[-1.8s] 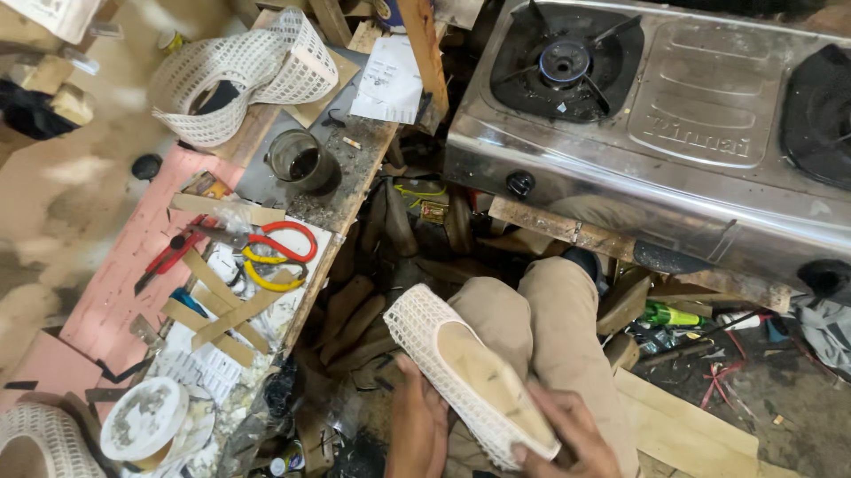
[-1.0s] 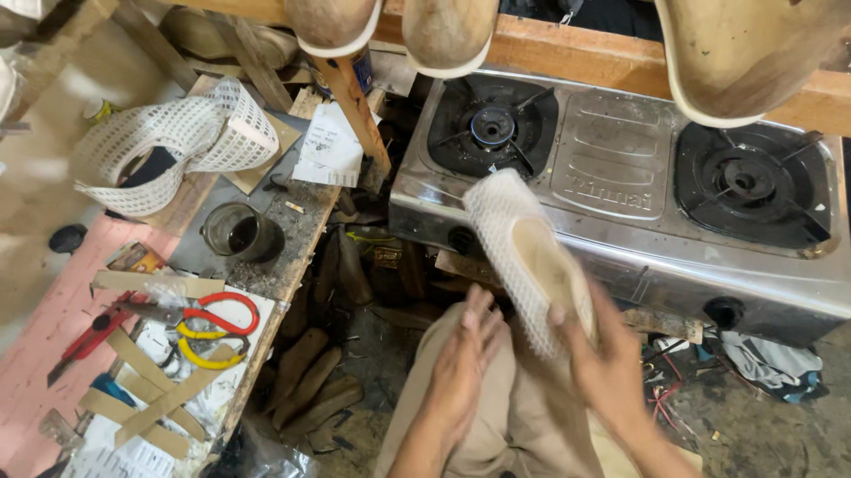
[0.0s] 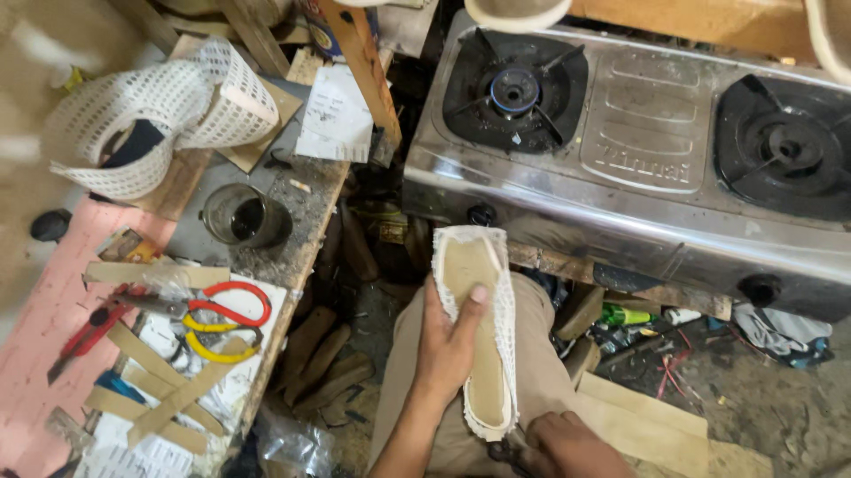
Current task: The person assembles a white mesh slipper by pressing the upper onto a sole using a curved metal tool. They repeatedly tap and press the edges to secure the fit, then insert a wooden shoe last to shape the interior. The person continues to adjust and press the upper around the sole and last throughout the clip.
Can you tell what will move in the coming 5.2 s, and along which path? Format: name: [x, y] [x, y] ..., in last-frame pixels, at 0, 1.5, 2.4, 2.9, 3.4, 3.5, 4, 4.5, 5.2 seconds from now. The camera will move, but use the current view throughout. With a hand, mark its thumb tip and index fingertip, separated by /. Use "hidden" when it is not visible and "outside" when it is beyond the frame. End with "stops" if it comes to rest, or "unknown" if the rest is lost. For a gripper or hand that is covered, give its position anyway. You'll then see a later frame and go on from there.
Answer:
white mesh slipper on a wooden last: [481, 329] [565, 395] [530, 400] [513, 397] [511, 397] [509, 397] [533, 405] [528, 403] [527, 408]
dark metal lasting pincers: [509, 454] [585, 367] [540, 361] [528, 362] [523, 359] [522, 360] [545, 355] [557, 358] [537, 336]
left hand: [483, 290]/[466, 259] [570, 381]/[550, 324] [517, 371]/[503, 330] [496, 355]/[494, 325] [485, 349]/[489, 321] [487, 347]/[503, 328] [523, 360]/[517, 329] [516, 341]/[532, 330] [513, 355]/[509, 319]
right hand: [520, 458]/[532, 437] [598, 380]/[607, 361] [565, 388]/[565, 372] [559, 360]/[556, 340] [556, 363]/[541, 344] [559, 359]/[547, 343] [559, 375]/[564, 359] [581, 366]/[571, 346] [536, 344]/[535, 327]

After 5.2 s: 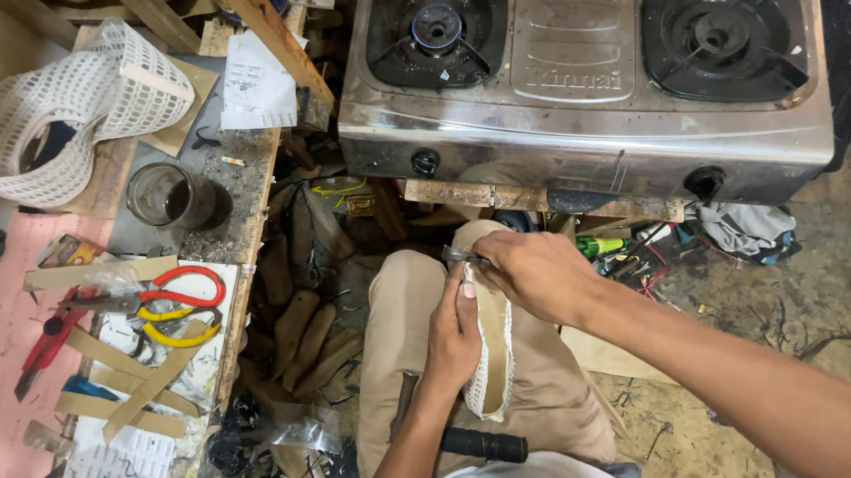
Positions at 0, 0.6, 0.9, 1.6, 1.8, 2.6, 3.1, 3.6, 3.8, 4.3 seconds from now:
white mesh slipper on a wooden last: [489, 339] [489, 335] [501, 338] [490, 341] [487, 343] [488, 345] [484, 350] [505, 357] [484, 355] [468, 342]
dark metal lasting pincers: [468, 258] [508, 220] [512, 280] [496, 289] [492, 295] [493, 295] [489, 308] [518, 329] [507, 342] [503, 379]
left hand: [468, 290]/[462, 258] [465, 290]/[462, 255] [486, 293]/[478, 257] [465, 287]/[479, 269] [468, 286]/[480, 270] [468, 288]/[479, 271] [463, 293]/[477, 283] [486, 322]/[495, 293] [474, 309]/[496, 298] [452, 326]/[454, 301]
right hand: [484, 273]/[483, 258] [496, 264]/[502, 235] [549, 308]/[526, 274] [536, 303]/[519, 281] [533, 310]/[520, 287] [535, 315]/[524, 291] [529, 342]/[519, 323] [515, 347]/[539, 376] [489, 352]/[490, 380] [489, 387]/[477, 395]

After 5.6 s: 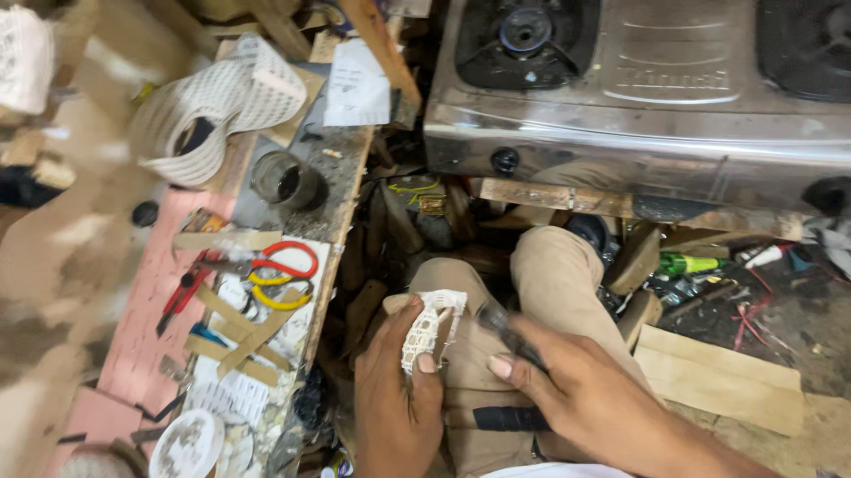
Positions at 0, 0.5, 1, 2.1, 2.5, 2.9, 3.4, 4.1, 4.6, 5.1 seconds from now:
white mesh slipper on a wooden last: [425, 332] [432, 329] [407, 306] [436, 295] [432, 302] [430, 305] [431, 310] [426, 320] [433, 305] [438, 297]
dark metal lasting pincers: [512, 339] [469, 346] [425, 315] [444, 293] [432, 307] [436, 312] [448, 319] [438, 368] [446, 363] [464, 354]
left hand: [427, 355]/[412, 304] [435, 345]/[437, 307] [397, 301]/[408, 281] [428, 301]/[421, 258] [402, 297]/[420, 274] [399, 305]/[424, 275] [416, 320]/[418, 275] [415, 345]/[425, 332] [411, 355]/[412, 331] [440, 352]/[424, 321]
right hand: [494, 367]/[492, 331] [542, 395]/[517, 347] [464, 338]/[446, 303] [507, 337]/[479, 305] [480, 338]/[456, 290] [479, 348]/[453, 304] [466, 351]/[463, 329] [453, 397]/[449, 376] [449, 385]/[454, 374] [461, 368]/[466, 359]

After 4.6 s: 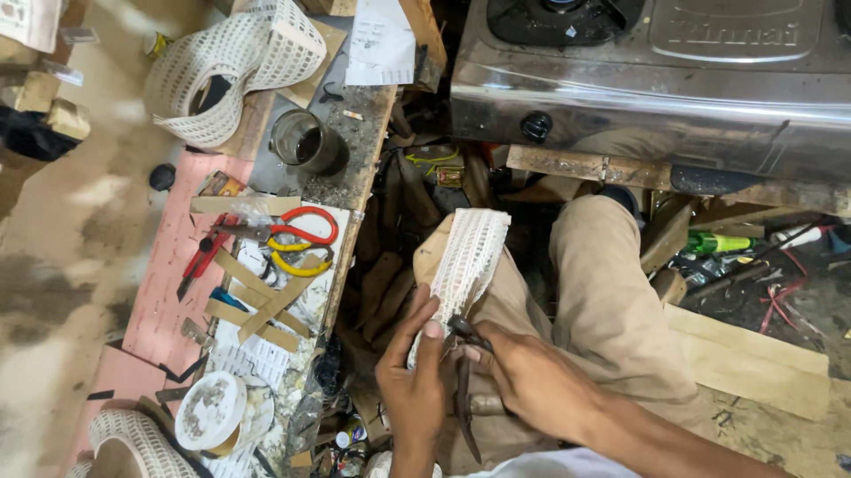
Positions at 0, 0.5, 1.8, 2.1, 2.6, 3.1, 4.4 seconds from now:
white mesh slipper on a wooden last: [457, 276] [462, 268] [504, 248] [524, 254] [505, 252] [588, 283] [586, 307]
dark metal lasting pincers: [471, 335] [488, 327] [346, 260] [271, 241] [298, 240] stops
cobbler's hammer with curved head and black grip: [484, 404] [484, 404] [484, 404] [484, 404] [484, 404] [550, 413] [710, 290]
left hand: [434, 326]/[435, 302] [464, 324]/[447, 292] [477, 317]/[481, 309] [501, 327]/[489, 306] [519, 250]/[486, 219] [583, 211]/[602, 210] [560, 221]/[578, 235]
right hand: [473, 357]/[479, 346] [486, 341]/[489, 332] [368, 292]/[373, 259] [303, 260]/[277, 227] [549, 278]/[539, 213] [556, 394]/[554, 369] [655, 291]/[658, 266]

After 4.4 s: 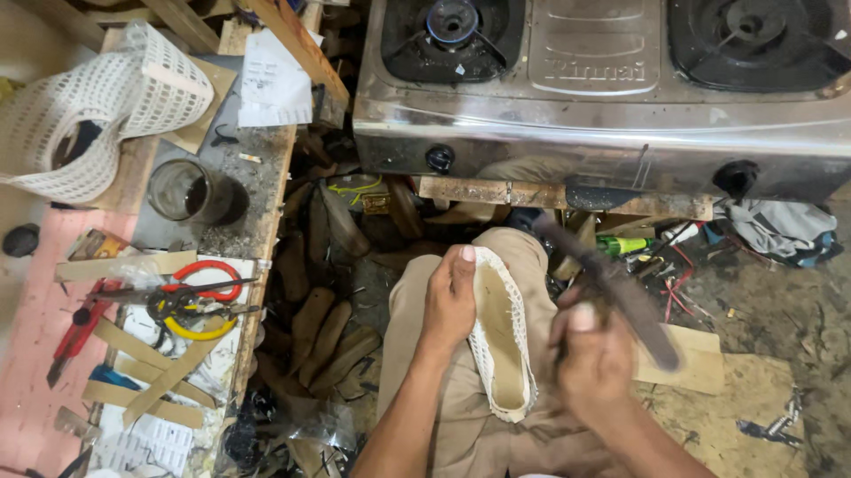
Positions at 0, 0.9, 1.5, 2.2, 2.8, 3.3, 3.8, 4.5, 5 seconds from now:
white mesh slipper on a wooden last: [500, 332] [500, 339] [492, 341] [372, 280] [372, 307] [403, 328] [432, 363] [419, 374] [405, 379]
cobbler's hammer with curved head and black grip: [592, 312] [563, 283] [546, 315] [445, 331] [466, 331] [472, 462] [412, 451] stops
left hand: [467, 252]/[487, 262] [459, 250]/[496, 259] [473, 251]/[504, 256] [292, 238]/[345, 218] [276, 273]/[346, 247] [378, 368]/[409, 278] [547, 443]/[486, 364] [528, 456]/[470, 384] [498, 459]/[443, 391]
right hand: [554, 312]/[557, 287] [541, 281]/[534, 303] [558, 302]/[526, 310] [465, 354]/[451, 374] [485, 310]/[461, 352] [483, 417]/[478, 392] [523, 426]/[515, 408] [507, 443]/[496, 419] [487, 445]/[477, 421]

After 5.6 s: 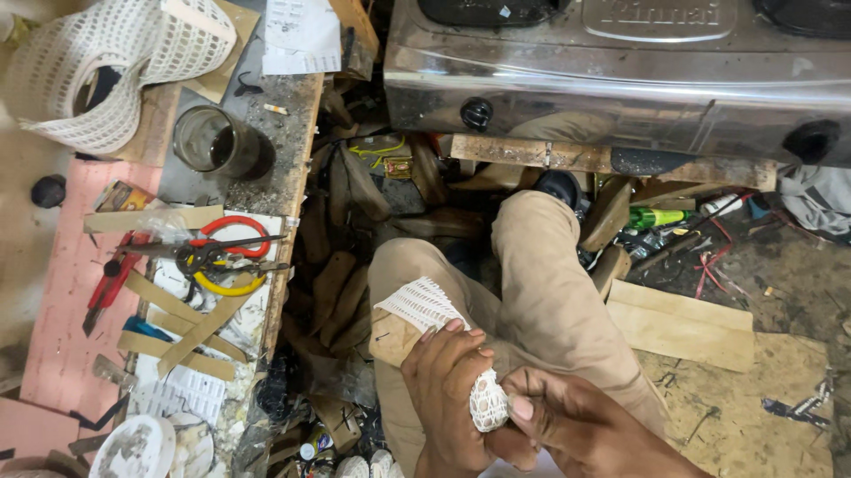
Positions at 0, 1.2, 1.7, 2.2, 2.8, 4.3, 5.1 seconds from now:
white mesh slipper on a wooden last: [436, 345] [414, 331] [409, 332] [410, 331] [450, 318] [514, 297] [522, 307]
cobbler's hammer with curved head and black grip: [461, 418] [461, 418] [461, 418] [461, 418] [461, 418] [461, 418] [556, 268]
left hand: [518, 434]/[484, 350] [487, 425]/[446, 327] [468, 383]/[424, 328] [477, 408]/[428, 316] [419, 301]/[438, 246] [500, 226]/[507, 207] [488, 218]/[504, 223]
right hand: [512, 407]/[490, 413] [486, 370]/[478, 376] [466, 374]/[465, 360] [466, 358]/[462, 356] [479, 291]/[457, 239] [494, 438]/[496, 416] [553, 288]/[543, 274]

